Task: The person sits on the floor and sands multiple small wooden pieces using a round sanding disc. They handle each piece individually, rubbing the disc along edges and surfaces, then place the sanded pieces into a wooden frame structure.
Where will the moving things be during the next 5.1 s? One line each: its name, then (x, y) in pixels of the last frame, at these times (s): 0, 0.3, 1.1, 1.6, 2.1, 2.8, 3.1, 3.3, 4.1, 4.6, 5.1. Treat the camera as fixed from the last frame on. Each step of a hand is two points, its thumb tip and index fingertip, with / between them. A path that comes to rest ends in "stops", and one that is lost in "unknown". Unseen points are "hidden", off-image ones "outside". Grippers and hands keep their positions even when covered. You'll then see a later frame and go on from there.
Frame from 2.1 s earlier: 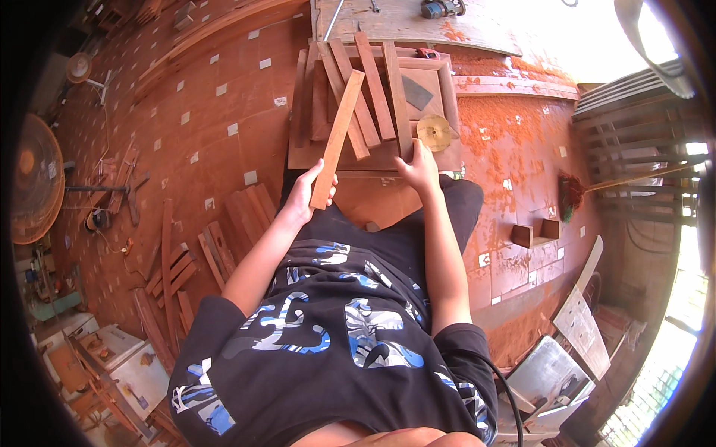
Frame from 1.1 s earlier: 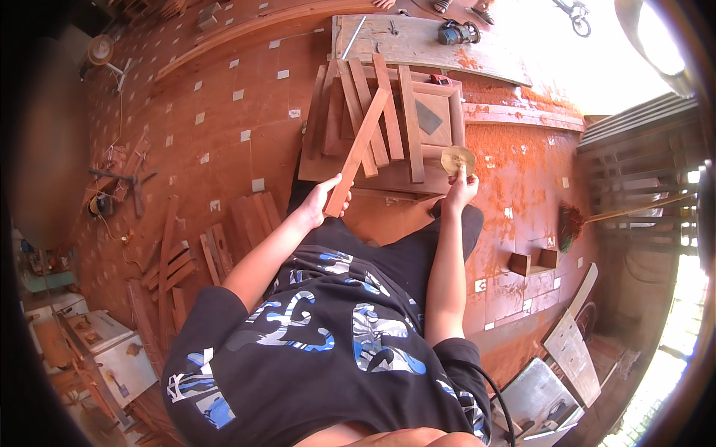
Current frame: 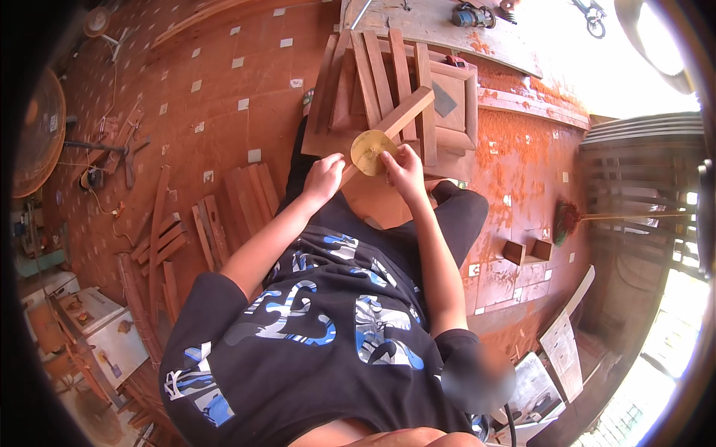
reddish wooden slat: (385, 131) (390, 135) (383, 139) (387, 137) (387, 134) (384, 137) (389, 134) (389, 133) (387, 147) (390, 146) (382, 140)
round yellow sanding disc: (373, 152) (400, 143) (398, 130) (408, 128) (363, 153) (417, 114) (376, 150) (417, 112) (431, 107) (437, 147) (438, 152)
left hand: (342, 160)/(342, 157) (348, 158)/(347, 157) (321, 139)/(345, 155) (323, 139)/(345, 156) (324, 140)/(341, 157) (329, 138)/(343, 156) (330, 140)/(342, 153) (343, 140)/(346, 153) (370, 162)/(360, 166) (403, 128)/(375, 147) (368, 161)/(350, 174)
right hand: (386, 151)/(394, 157) (408, 146)/(413, 155) (403, 137)/(408, 146) (410, 134)/(415, 147) (379, 146)/(385, 152) (419, 118)/(423, 130) (385, 144)/(395, 152) (422, 112)/(431, 122) (437, 108)/(449, 118) (447, 148)/(446, 156) (454, 149)/(450, 156)

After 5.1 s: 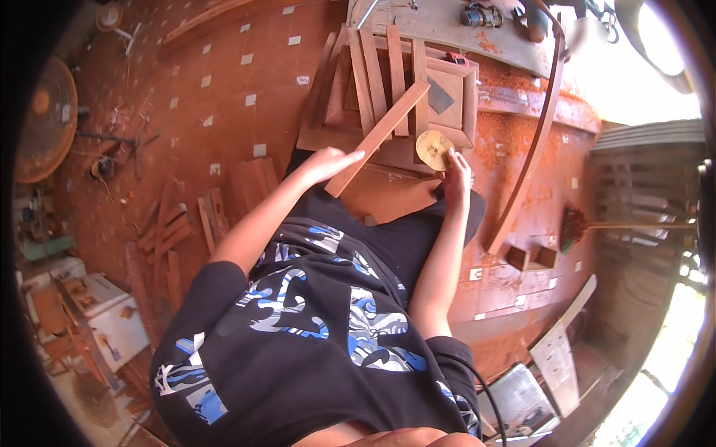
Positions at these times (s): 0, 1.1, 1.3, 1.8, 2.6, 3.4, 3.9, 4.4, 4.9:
reddish wooden slat: (377, 136) (368, 138) (371, 135) (358, 132) (366, 138) (373, 136) (379, 126) (377, 133) (376, 122)
round yellow sanding disc: (435, 150) (445, 147) (446, 143) (427, 140) (428, 100) (412, 92) (403, 88) (398, 84) (386, 104)
left hand: (362, 156)/(345, 169) (377, 127)/(342, 133) (389, 114)/(360, 74) (401, 81)/(397, 65) (399, 90)/(394, 75) (401, 96)/(399, 79) (356, 159)/(340, 137) (357, 160)/(353, 170) (345, 133)/(346, 159)
right hand: (452, 146)/(447, 154) (459, 150)/(456, 155) (460, 146)/(456, 151) (440, 146)/(437, 147) (430, 114)/(435, 114) (401, 93)/(405, 73) (395, 87)/(411, 67) (380, 77)/(405, 63) (364, 92)/(389, 77)

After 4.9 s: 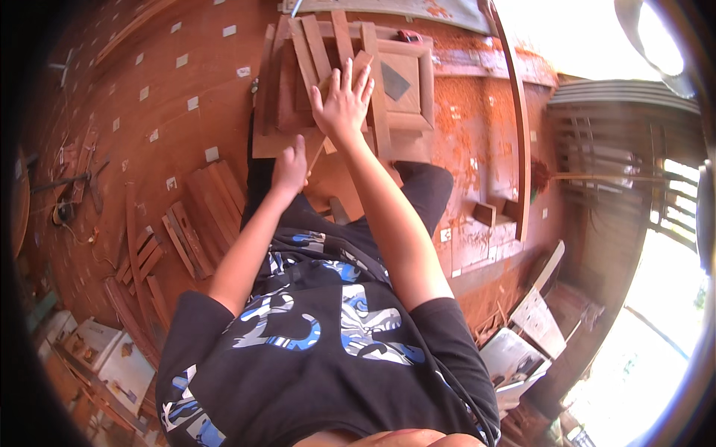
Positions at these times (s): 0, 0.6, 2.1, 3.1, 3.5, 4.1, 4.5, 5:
round yellow sanding disc: (339, 98) (350, 75) hidden hidden hidden hidden hidden hidden
left hand: (300, 136)/(305, 160) (312, 142)/(307, 167) (322, 145)/(320, 168) (293, 133)/(323, 157) (308, 138)/(329, 152) (315, 143)/(332, 158) (314, 145)/(328, 164) (312, 154)/(327, 171)
right hand: (314, 89)/(339, 68) (330, 68)/(356, 48) (335, 43)/(362, 24) (314, 88)/(340, 60) (301, 136)/(319, 116) (310, 119)/(331, 84) (322, 83)/(344, 51) (331, 55)/(348, 36)

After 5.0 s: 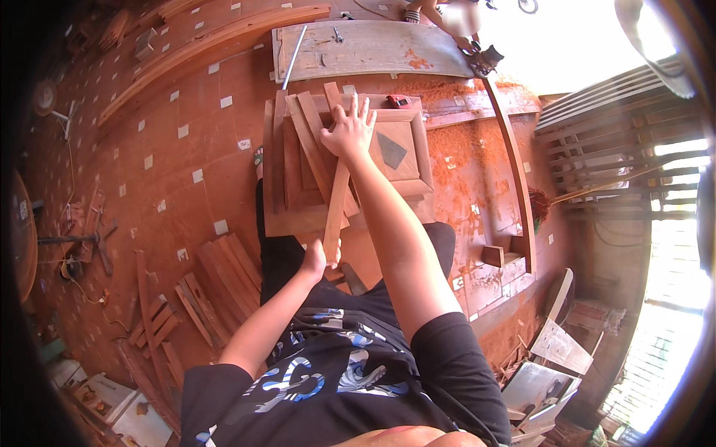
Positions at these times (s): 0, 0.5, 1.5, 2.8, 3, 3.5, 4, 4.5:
left hand: (321, 229)/(337, 243) (320, 222)/(337, 239) (314, 217)/(326, 225) (316, 220)/(336, 238) (318, 219)/(337, 235) (322, 215)/(336, 228) (319, 215)/(331, 230) (319, 220)/(336, 234)
right hand: (326, 130)/(339, 108) (326, 129)/(348, 99) (313, 198)/(333, 166) (321, 121)/(344, 97) (325, 120)/(346, 99) (320, 155)/(340, 124) (316, 180)/(335, 150) (333, 127)/(352, 103)

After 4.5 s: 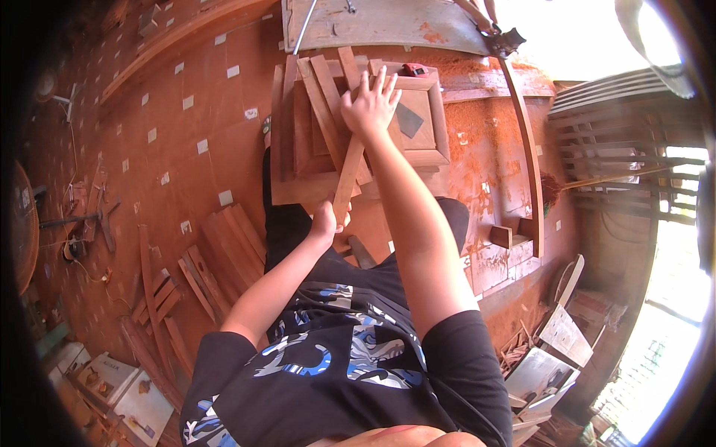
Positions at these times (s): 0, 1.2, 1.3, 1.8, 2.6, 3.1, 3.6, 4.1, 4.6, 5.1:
reddish wooden slat: (354, 156) (355, 144) (355, 145) (351, 147) (356, 145) (362, 147) (362, 151) (361, 156) (370, 155) (342, 176)
round yellow sanding disc: hidden hidden hidden hidden (399, 157) (393, 146) (392, 147) (379, 150) (376, 151) (405, 144)
left hand: (329, 189)/(346, 205) (327, 175)/(345, 180) (326, 175)/(346, 182) (325, 175)/(342, 197) (330, 179)/(334, 189) (344, 190)/(337, 184) (347, 196)/(344, 202) (353, 203)/(348, 206) (363, 210)/(357, 214) (321, 218)/(311, 207)
right hand: (348, 94)/(368, 70) (324, 181)/(342, 148) (323, 179)/(340, 146) (342, 133)/(362, 104) (417, 149)/(413, 141) (396, 145)/(402, 138) (404, 142)/(401, 140) (389, 147)/(396, 154) (385, 148)/(392, 153) (416, 139)/(413, 144)

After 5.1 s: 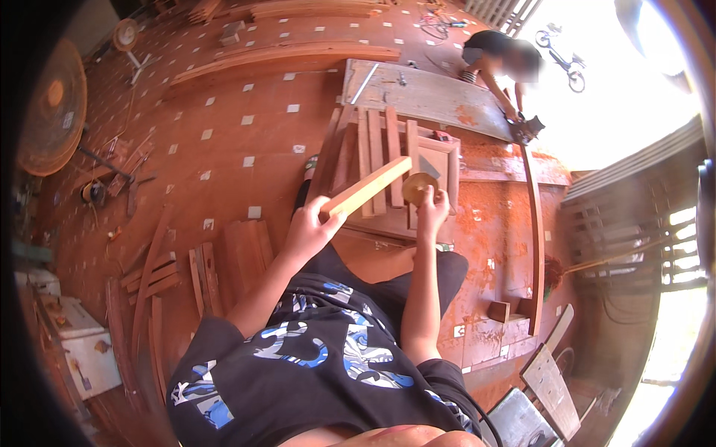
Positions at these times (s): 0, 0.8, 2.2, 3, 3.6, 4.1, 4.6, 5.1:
reddish wooden slat: (368, 188) (442, 180) (433, 186) (434, 188) (426, 172) (429, 174) (425, 178) (426, 186)
round yellow sanding disc: (421, 189) (508, 187) (476, 190) (470, 197) (458, 185) (474, 185) (462, 185) (505, 207)
left hand: (344, 214)/(338, 208) (474, 190)/(464, 170) (456, 197)/(451, 178) (455, 198)/(448, 180) (450, 184)/(446, 169) (443, 187)/(447, 169) (446, 187)/(446, 171) (445, 209)/(437, 195)
right hand: (430, 185)/(428, 190) (507, 195)/(518, 186) (487, 192)/(482, 197) (483, 196)/(476, 198) (468, 190)/(464, 197) (483, 190)/(475, 198) (471, 190)/(465, 192) (524, 210)/(514, 207)

